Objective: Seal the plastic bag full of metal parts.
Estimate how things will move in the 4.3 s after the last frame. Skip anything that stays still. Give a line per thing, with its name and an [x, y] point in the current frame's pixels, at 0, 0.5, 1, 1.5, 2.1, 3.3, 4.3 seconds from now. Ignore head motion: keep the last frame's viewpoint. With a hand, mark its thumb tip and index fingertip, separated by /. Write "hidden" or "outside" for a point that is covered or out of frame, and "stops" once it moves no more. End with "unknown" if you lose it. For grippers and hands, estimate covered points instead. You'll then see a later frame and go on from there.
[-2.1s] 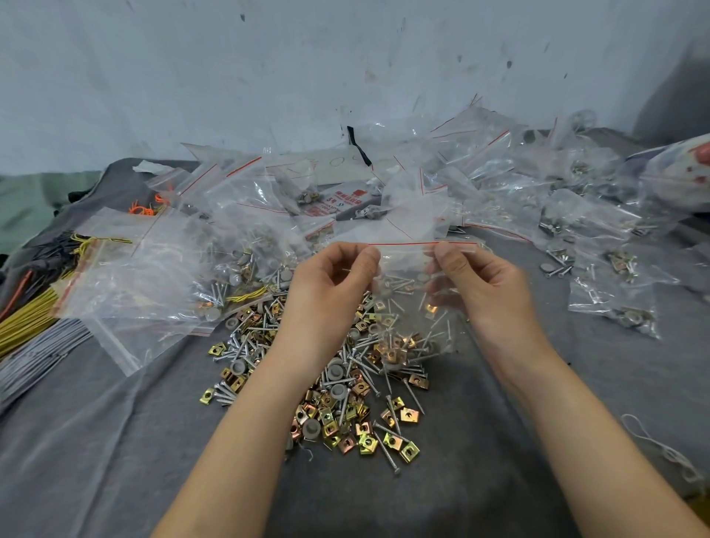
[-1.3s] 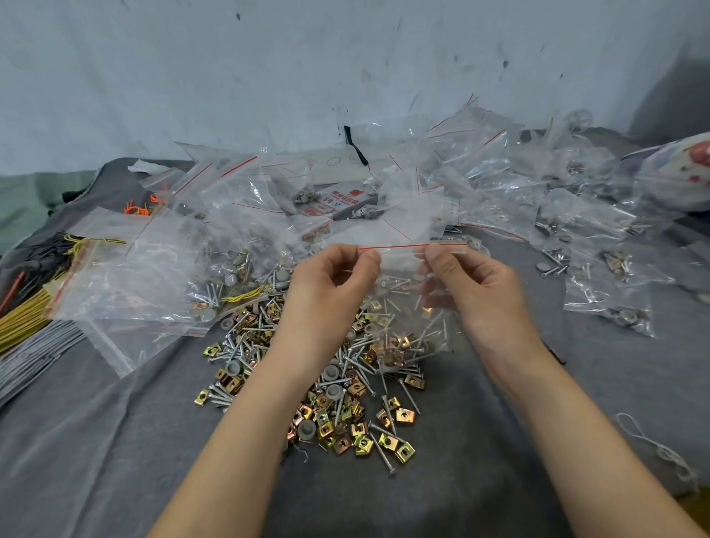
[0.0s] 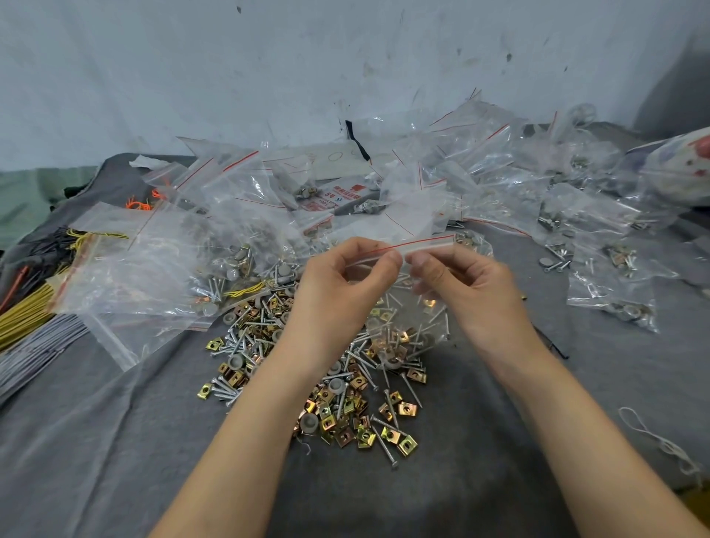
clear zip bag filled with metal parts: [406, 304] [406, 309] [407, 318] [405, 323] [408, 328] [415, 315] [469, 301]
left hand: [398, 255]/[401, 258] [400, 257]/[402, 256] [403, 258]/[404, 261] [408, 259]/[409, 259] [418, 257]/[419, 258] [417, 252]/[413, 253] [461, 270]/[450, 279]
right hand: [417, 257]/[407, 254] [410, 264]/[400, 261] [403, 269]/[391, 265] [394, 278]/[385, 271] [392, 282]/[385, 280] [422, 248]/[414, 253] [495, 213]/[493, 222]

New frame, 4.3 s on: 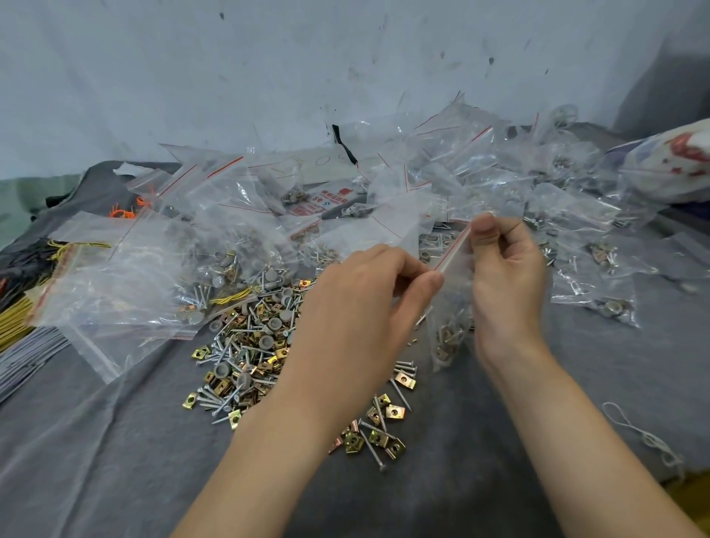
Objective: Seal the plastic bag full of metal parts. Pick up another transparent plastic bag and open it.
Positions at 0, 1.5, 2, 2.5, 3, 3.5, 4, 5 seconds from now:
clear zip bag filled with metal parts: [455, 302] [206, 235] [228, 238] stops
clear zip bag with red seal: hidden hidden hidden hidden hidden hidden [385, 201] [351, 105]
bunch of empty clear zip bags: [383, 227] [383, 227] [383, 227] [383, 227] [383, 227] [428, 202] [396, 231] [398, 230]
left hand: [441, 271]/[432, 281] [62, 192]/[67, 171] [302, 227]/[298, 208] [343, 225]/[337, 238] [337, 199]/[326, 179] [445, 239]/[397, 190] [387, 203]/[387, 211] [330, 78]/[343, 76]
right hand: [476, 214]/[474, 223] [425, 255]/[413, 242] [444, 261]/[438, 249] [472, 253]/[471, 242] [473, 256]/[472, 245] [491, 250]/[489, 237] [499, 246]/[496, 232] [464, 241]/[453, 241]

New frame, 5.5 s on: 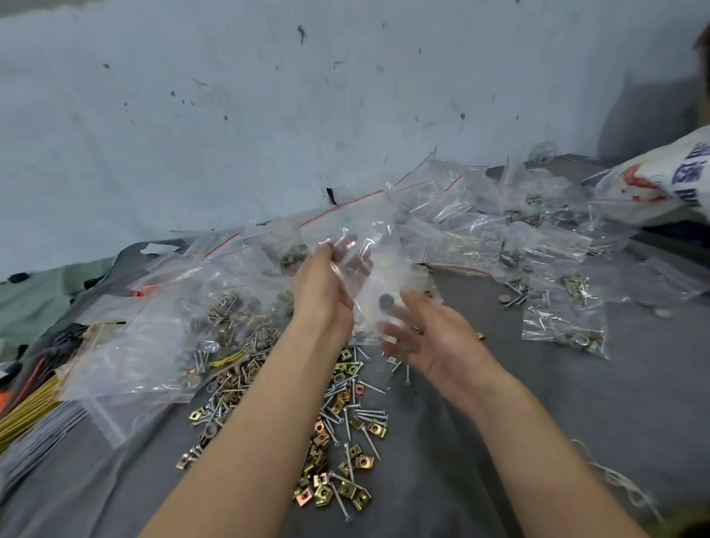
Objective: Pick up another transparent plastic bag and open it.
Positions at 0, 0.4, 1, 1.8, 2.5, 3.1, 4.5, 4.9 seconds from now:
clear zip bag with red seal: [359, 253] [363, 283] [383, 320] [378, 306] [362, 343] [371, 399] [335, 314] [349, 287]
left hand: [333, 245]/[346, 238] [323, 288]/[323, 291] [330, 325]/[345, 342] [367, 288]/[363, 300] [322, 301]/[338, 309] [308, 358]/[324, 368] [324, 313]/[313, 305] [323, 319]/[321, 314]
right hand: [395, 289]/[388, 293] [418, 306]/[425, 289] [435, 303]/[442, 279] [444, 288]/[448, 269] [395, 303]/[384, 296] [363, 342]/[349, 338] [349, 303]/[342, 313] [321, 317]/[320, 323]

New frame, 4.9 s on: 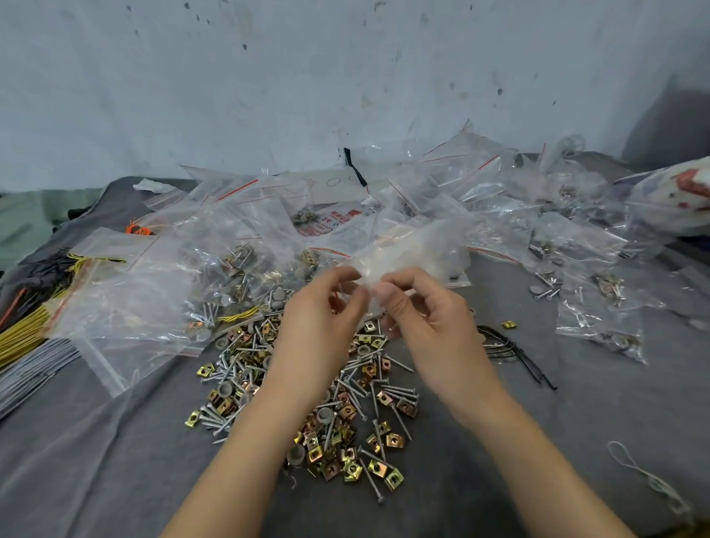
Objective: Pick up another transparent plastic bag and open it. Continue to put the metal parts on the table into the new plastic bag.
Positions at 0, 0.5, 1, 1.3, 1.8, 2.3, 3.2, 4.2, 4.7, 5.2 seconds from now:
clear zip bag with red seal: [405, 255] [402, 254] [409, 347] [434, 348] [424, 359] [426, 336] [400, 323] [402, 320] [401, 322] [409, 315]
left hand: [366, 286]/[363, 280] [398, 323]/[380, 289] [429, 389]/[412, 330] [417, 367]/[404, 318] [456, 392]/[429, 334] [349, 315]/[361, 311] [319, 342]/[318, 325] [285, 311]/[300, 303] [355, 299]/[362, 286] [318, 286]/[325, 266]
right hand: [377, 284]/[371, 291] [397, 325]/[385, 262] [429, 363]/[422, 293] [491, 344]/[482, 330] [417, 388]/[417, 300] [424, 364]/[427, 312] [393, 354]/[405, 294] [394, 353]/[406, 288] [392, 356]/[403, 289] [397, 345]/[415, 283]

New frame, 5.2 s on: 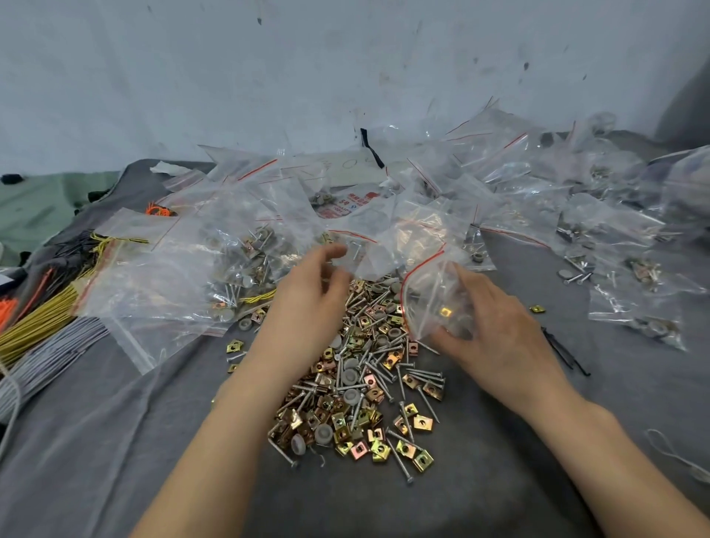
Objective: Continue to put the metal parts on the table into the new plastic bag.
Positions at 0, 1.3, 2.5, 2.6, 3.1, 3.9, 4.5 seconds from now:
clear zip bag with red seal: [436, 297] [429, 306] [445, 276] [459, 268] [501, 251] [458, 280] [428, 293]
left hand: [343, 266]/[350, 246] [341, 323]/[335, 324] [405, 235]/[410, 217] [388, 236]/[393, 223] [405, 292]/[396, 263] [368, 300]/[379, 286] [342, 296]/[347, 288]
right hand: [423, 328]/[442, 265] [423, 343]/[433, 278] [425, 304]/[450, 250] [437, 292]/[459, 253] [476, 276]/[496, 257] [447, 309]/[465, 259] [417, 320]/[432, 265]

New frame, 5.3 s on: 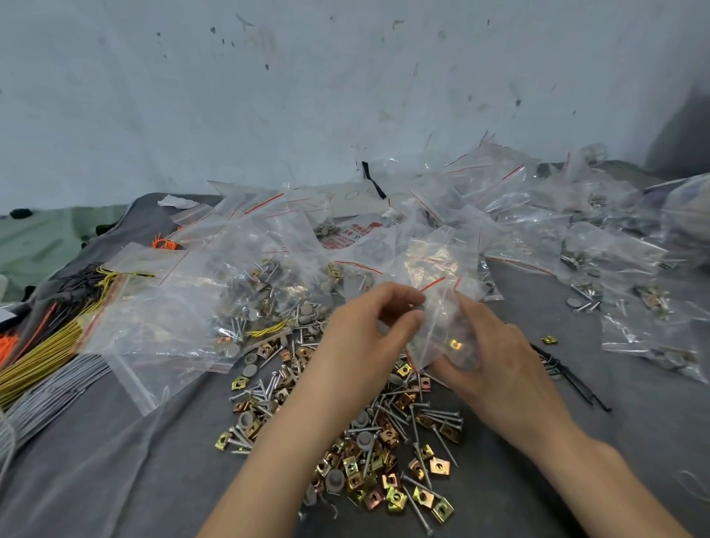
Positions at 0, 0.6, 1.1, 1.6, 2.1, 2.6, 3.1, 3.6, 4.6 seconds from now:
clear zip bag with red seal: [446, 324] [471, 294] [520, 309] [499, 284] [458, 311] [452, 318] [451, 316] [465, 315] [464, 307]
left hand: [420, 314]/[425, 302] [382, 272]/[396, 261] [391, 286]/[404, 277] [366, 325]/[370, 317] [375, 349]/[380, 348] [373, 306]/[395, 303] [396, 301]/[415, 299] [449, 307]/[459, 289] [402, 373]/[399, 349]
right hand: [421, 355]/[439, 292] [452, 320]/[469, 285] [514, 286]/[496, 278] [471, 312]/[501, 281] [443, 342]/[465, 281] [439, 348]/[453, 288] [436, 346]/[454, 287] [442, 349]/[461, 286] [446, 341]/[475, 278]

